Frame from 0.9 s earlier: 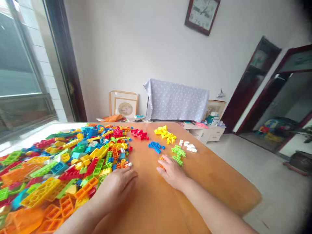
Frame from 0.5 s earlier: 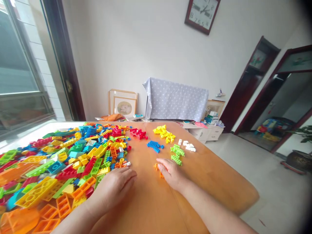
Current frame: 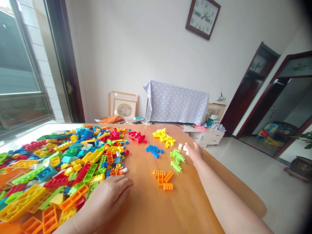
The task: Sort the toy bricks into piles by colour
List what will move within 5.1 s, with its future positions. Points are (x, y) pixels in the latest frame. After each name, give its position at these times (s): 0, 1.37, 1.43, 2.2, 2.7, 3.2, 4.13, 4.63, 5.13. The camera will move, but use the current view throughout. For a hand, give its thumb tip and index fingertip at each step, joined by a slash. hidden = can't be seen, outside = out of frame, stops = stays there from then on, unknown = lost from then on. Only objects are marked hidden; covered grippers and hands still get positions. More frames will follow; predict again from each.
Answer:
bunch of white bricks: (185, 149) (156, 148) (140, 149) (156, 151) (166, 153) (168, 144) hidden hidden (187, 158)
left hand: (131, 187)/(133, 191) (126, 186)/(127, 193) (125, 185)/(125, 192) (122, 184)/(123, 188) (128, 186)/(127, 193) (128, 185)/(129, 190) (129, 185)/(129, 190) unknown
right hand: (187, 143)/(194, 142) (154, 145)/(155, 145) (141, 144)/(142, 145) unknown

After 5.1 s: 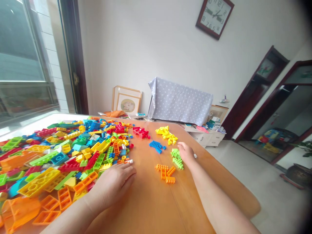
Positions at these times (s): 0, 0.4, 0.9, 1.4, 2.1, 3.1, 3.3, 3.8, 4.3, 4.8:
bunch of orange bricks: (166, 173) (166, 173) (166, 173) (166, 173) (166, 173) (163, 170) (163, 170) (155, 166) stops
long orange brick: hidden hidden hidden hidden (121, 170) (121, 170) (121, 170) (121, 170) (122, 165) (122, 159)
left hand: (135, 175)/(134, 180) (135, 176)/(132, 183) (135, 180)/(131, 187) (134, 179)/(131, 186) (114, 160)/(113, 156) (113, 159)/(113, 159) (109, 158)/(110, 157) (98, 155)/(103, 151) (129, 178)/(132, 168) (121, 156)/(124, 156)
right hand: (180, 146)/(176, 144) (174, 151)/(172, 153) (173, 151)/(171, 148) (179, 142)/(176, 141) (132, 176)/(136, 185) (160, 175)/(162, 161) (166, 180)/(165, 161) (157, 172)/(158, 164) (157, 160)/(157, 157) (155, 159)/(154, 156)

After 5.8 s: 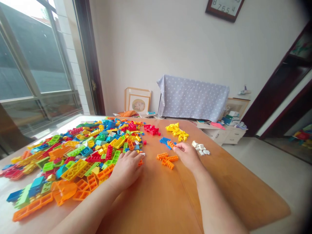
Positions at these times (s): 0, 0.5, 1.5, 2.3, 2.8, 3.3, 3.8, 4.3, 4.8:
long orange brick: (171, 144) (166, 156) hidden hidden hidden hidden hidden hidden hidden
long orange brick: (141, 162) (139, 155) (162, 148) (170, 156) hidden hidden hidden hidden hidden
left hand: (144, 164)/(146, 158) (141, 164)/(141, 165) (148, 158)/(149, 157) (145, 160)/(148, 160) (138, 155)/(140, 149) (132, 154)/(132, 143) (131, 157)/(128, 142) (123, 153)/(121, 143) (124, 153)/(122, 144)
right hand: (174, 148)/(175, 149) (169, 158)/(172, 160) (167, 153)/(164, 150) (168, 142)/(167, 143) (144, 123)/(141, 128) unknown

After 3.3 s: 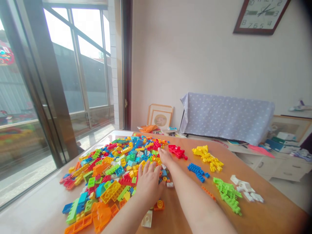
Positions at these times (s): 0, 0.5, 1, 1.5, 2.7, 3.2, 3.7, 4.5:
left hand: (163, 183)/(162, 169) (161, 185)/(157, 166) (154, 180)/(151, 167) (156, 180)/(152, 168) (155, 182)/(153, 169) (155, 182)/(153, 170) (155, 183)/(152, 172) (155, 183)/(152, 173)

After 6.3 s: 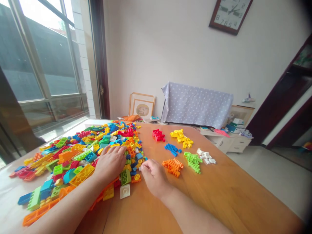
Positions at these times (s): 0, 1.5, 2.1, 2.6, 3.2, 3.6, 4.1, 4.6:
light green brick: hidden (130, 158) (152, 155) (151, 157) (145, 175) stops
small blue brick: hidden hidden (146, 160) (134, 149) (142, 153) (150, 161) (180, 142) (176, 151)
left hand: (126, 155)/(128, 151) (130, 152)/(129, 152) (150, 163)/(148, 159) (134, 148)/(135, 147) (143, 154)/(142, 151) (149, 164)/(150, 157) (142, 157)/(143, 153) (142, 157)/(143, 157)
right hand: (143, 167)/(142, 172) (147, 165)/(146, 170) (150, 159)/(145, 157) (151, 158)/(148, 161) (148, 160)/(147, 162) (149, 160)/(149, 160) (181, 142)/(180, 142) (177, 150)/(176, 151)

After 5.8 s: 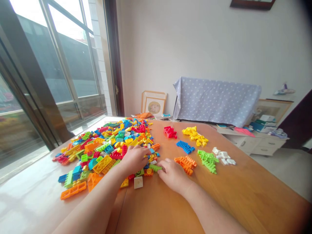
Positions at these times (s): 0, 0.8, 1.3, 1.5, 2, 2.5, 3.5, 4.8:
left hand: (146, 158)/(151, 158) (150, 153)/(149, 157) (150, 156)/(147, 160) (149, 158)/(148, 158) (149, 159)/(150, 161) (146, 151)/(147, 150) (125, 145)/(128, 145) (130, 140)/(132, 137)
right hand: (161, 171)/(159, 170) (161, 162)/(160, 164) (163, 162)/(162, 164) (163, 162)/(162, 165) (163, 162)/(161, 164) (163, 162)/(160, 165) (149, 177)/(144, 174) (164, 163)/(158, 160)

